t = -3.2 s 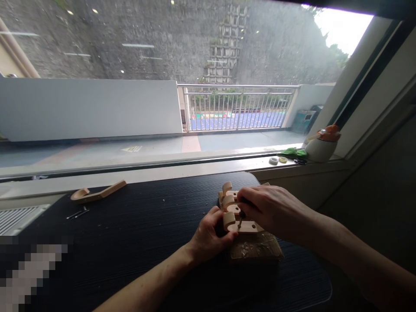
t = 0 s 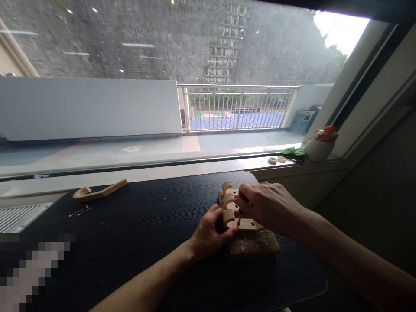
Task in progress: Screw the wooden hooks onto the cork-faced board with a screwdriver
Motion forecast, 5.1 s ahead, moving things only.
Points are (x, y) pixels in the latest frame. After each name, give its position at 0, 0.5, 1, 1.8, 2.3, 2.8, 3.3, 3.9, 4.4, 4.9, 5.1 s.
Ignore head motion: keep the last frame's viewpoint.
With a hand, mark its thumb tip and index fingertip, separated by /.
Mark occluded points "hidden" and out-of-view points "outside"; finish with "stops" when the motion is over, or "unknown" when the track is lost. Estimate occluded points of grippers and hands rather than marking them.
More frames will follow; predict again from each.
right hand: (239, 197)/(247, 201) (239, 201)/(247, 207) (242, 202)/(249, 206) (242, 204)/(248, 208) (240, 199)/(247, 197) (242, 200)/(244, 200) (240, 205)/(246, 209) (240, 199)/(246, 200) (241, 201)/(250, 207) (241, 206)/(244, 209) (238, 202)/(243, 206)

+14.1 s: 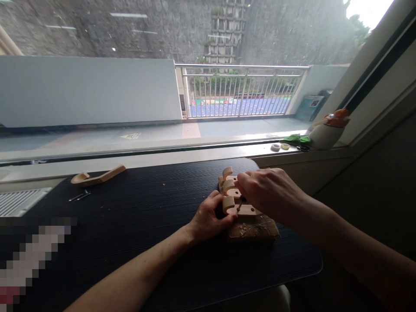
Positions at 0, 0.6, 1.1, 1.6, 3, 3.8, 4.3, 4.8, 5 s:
black-handled screwdriver: (242, 198) (242, 200) (243, 198) (242, 197) (233, 148) (219, 154) (223, 159) (207, 172) (206, 170)
cork-faced board with three wooden hooks: (249, 212) (249, 213) (248, 213) (248, 213) (230, 196) (218, 192) (211, 209) (208, 205) (208, 206)
left hand: (235, 215)/(232, 208) (235, 215)/(232, 209) (235, 216)/(232, 209) (235, 216)/(231, 209) (204, 194)/(204, 170) (197, 197)/(194, 178) (179, 188)/(178, 182) (183, 199)/(187, 180) (186, 199)/(189, 182)
right hand: (243, 186)/(246, 192) (241, 191)/(248, 196) (241, 187)/(248, 188) (239, 183)/(244, 186) (238, 140)/(239, 144) (220, 149)/(220, 152) (218, 156)/(222, 157) (205, 166)/(208, 168) (205, 166)/(205, 163)

